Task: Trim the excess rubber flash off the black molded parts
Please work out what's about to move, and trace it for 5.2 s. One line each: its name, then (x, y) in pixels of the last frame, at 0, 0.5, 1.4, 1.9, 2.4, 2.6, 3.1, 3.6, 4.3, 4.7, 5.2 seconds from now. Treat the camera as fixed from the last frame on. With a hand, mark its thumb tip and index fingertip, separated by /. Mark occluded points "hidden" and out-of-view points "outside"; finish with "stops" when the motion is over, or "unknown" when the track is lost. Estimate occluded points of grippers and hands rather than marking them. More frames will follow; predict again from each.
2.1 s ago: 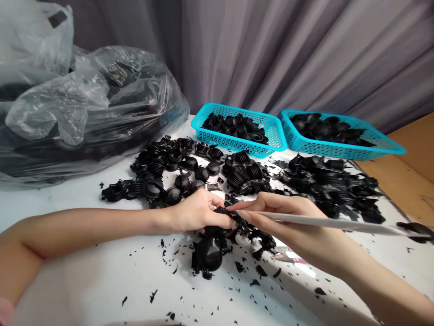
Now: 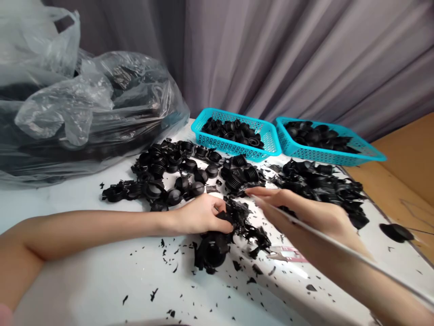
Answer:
white-wrapped craft knife: (332, 244) (368, 271) (377, 281) (419, 297) (391, 283) (391, 283) (374, 294) (349, 314) (393, 321) (356, 313) (348, 310)
black ribbed rubber part: (224, 218) (229, 224) (240, 225) (252, 218) (249, 218) (249, 217) (249, 219) (249, 226) (249, 234) stops
left hand: (235, 233)/(222, 223) (246, 239)/(226, 227) (249, 231)/(241, 222) (249, 217)/(243, 213) (253, 226)/(240, 216) (254, 227)/(240, 215) (255, 229)/(242, 218) (252, 236)/(239, 222) (258, 239)/(252, 233) (259, 237)/(250, 233) (255, 236)/(242, 233)
right hand: (258, 203)/(248, 208) (278, 231)/(281, 252) (283, 236)/(298, 264) (296, 239)/(304, 264) (288, 238)/(296, 263) (287, 236)/(297, 263) (274, 241)/(258, 237) (283, 240)/(271, 250) (275, 247)/(259, 230) (270, 246)/(259, 250) (267, 247)/(265, 262)

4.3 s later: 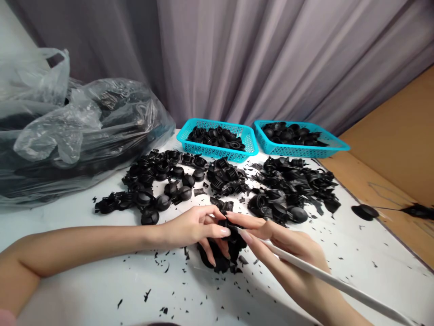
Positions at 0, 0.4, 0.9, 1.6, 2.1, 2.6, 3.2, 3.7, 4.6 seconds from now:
white-wrapped craft knife: (322, 276) (302, 277) (299, 277) (275, 285) (272, 281) (272, 272) (316, 245) (260, 218) (236, 233)
black ribbed rubber part: (227, 228) (227, 229) (225, 229) (225, 228) (226, 228) (228, 225) (209, 207) (198, 214) (197, 216)
left hand: (232, 231)/(230, 227) (233, 228)/(228, 228) (229, 228)/(223, 229) (228, 222)/(225, 230) (230, 221)/(228, 231) (231, 226)/(227, 229) (212, 219)/(211, 204) (182, 218)/(207, 211) (193, 231)/(203, 207)
right hand: (244, 234)/(231, 222) (241, 235)/(233, 239) (241, 237)/(239, 250) (238, 239)/(230, 241) (239, 233)/(231, 238) (242, 222)/(236, 229) (249, 210)/(244, 220) (219, 183)/(207, 186) (200, 221)/(197, 194)

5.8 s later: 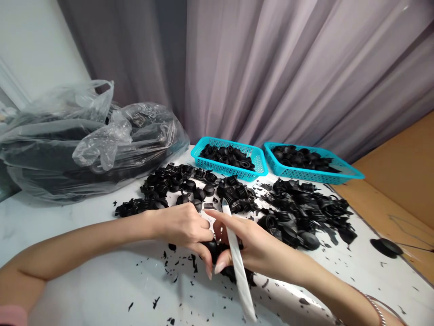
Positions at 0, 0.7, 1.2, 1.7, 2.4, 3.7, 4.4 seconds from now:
white-wrapped craft knife: (239, 263) (249, 275) (254, 260) (242, 265) (246, 267) (292, 233) (284, 253)
black ribbed rubber part: (213, 250) (210, 241) (205, 221) (208, 234) (213, 216) (219, 224) (218, 226)
left hand: (214, 276)/(197, 240) (212, 251)/(188, 229) (214, 245)/(188, 220) (212, 273)/(204, 236) (210, 195)/(200, 206) (217, 219)/(235, 221) (220, 220)/(224, 224)
right hand: (211, 262)/(201, 218) (214, 254)/(234, 273) (220, 226)/(224, 233) (217, 238)/(226, 251) (228, 236)/(234, 257) (231, 217)/(241, 235) (231, 223)/(225, 234)

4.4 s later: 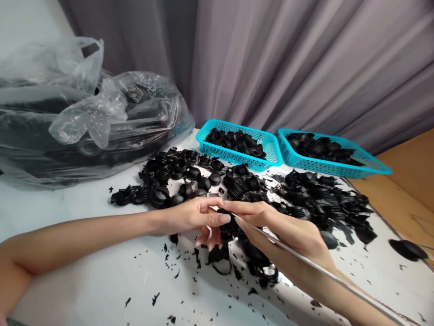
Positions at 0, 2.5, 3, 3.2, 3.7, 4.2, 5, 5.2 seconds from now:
white-wrapped craft knife: (322, 270) hidden (409, 305) outside (317, 299) (328, 293) (339, 293) (339, 294)
red-handled thread snips: hidden hidden (344, 233) (324, 251) (276, 256) (286, 234) (275, 230) (277, 229)
black ribbed rubber part: (227, 224) (221, 239) (232, 247) (240, 240) (241, 246) (234, 238) (236, 233) (237, 236)
left hand: (232, 219)/(232, 219) (227, 243)/(237, 238) (237, 253)/(241, 232) (244, 240)/(235, 218) (249, 255)/(252, 245) (243, 261)/(247, 225) (237, 252)/(246, 213) (241, 254)/(244, 219)

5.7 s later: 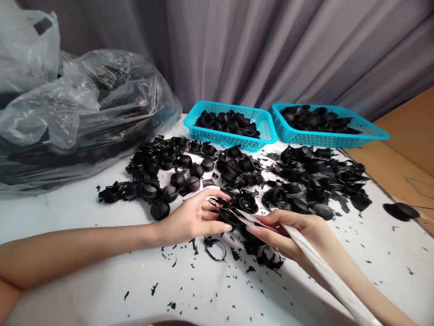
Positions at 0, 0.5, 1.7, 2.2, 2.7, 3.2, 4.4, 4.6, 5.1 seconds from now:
white-wrapped craft knife: (327, 273) (350, 271) (328, 276) (314, 278) (303, 276) (306, 274) (300, 277) (298, 277) (295, 277)
left hand: (231, 231)/(229, 201) (234, 238)/(237, 213) (229, 234)/(229, 206) (229, 232)/(228, 206) (230, 232)/(227, 205) (231, 234)/(228, 207) stops
right hand: (250, 225)/(258, 236) (252, 221)/(262, 236) (247, 226)/(249, 229) (245, 227)/(244, 227) (246, 225)/(244, 228) (246, 226)/(245, 228) (246, 227)/(242, 227) stops

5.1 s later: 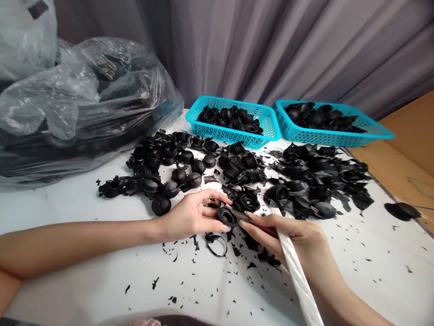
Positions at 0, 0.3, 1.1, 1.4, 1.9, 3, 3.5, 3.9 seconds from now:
white-wrapped craft knife: (297, 273) (297, 274) (306, 277) (304, 277) (312, 277) (337, 276) (319, 276) (317, 276)
black ribbed rubber part: (227, 216) (226, 219) (227, 225) (226, 226) (227, 226) (228, 219) stops
left hand: (230, 231)/(230, 205) (230, 234)/(231, 207) (226, 239)/(233, 213) (226, 240)/(234, 214) (227, 242)/(236, 215) (226, 232)/(238, 206) (227, 229)/(237, 205) (224, 227)/(238, 205)

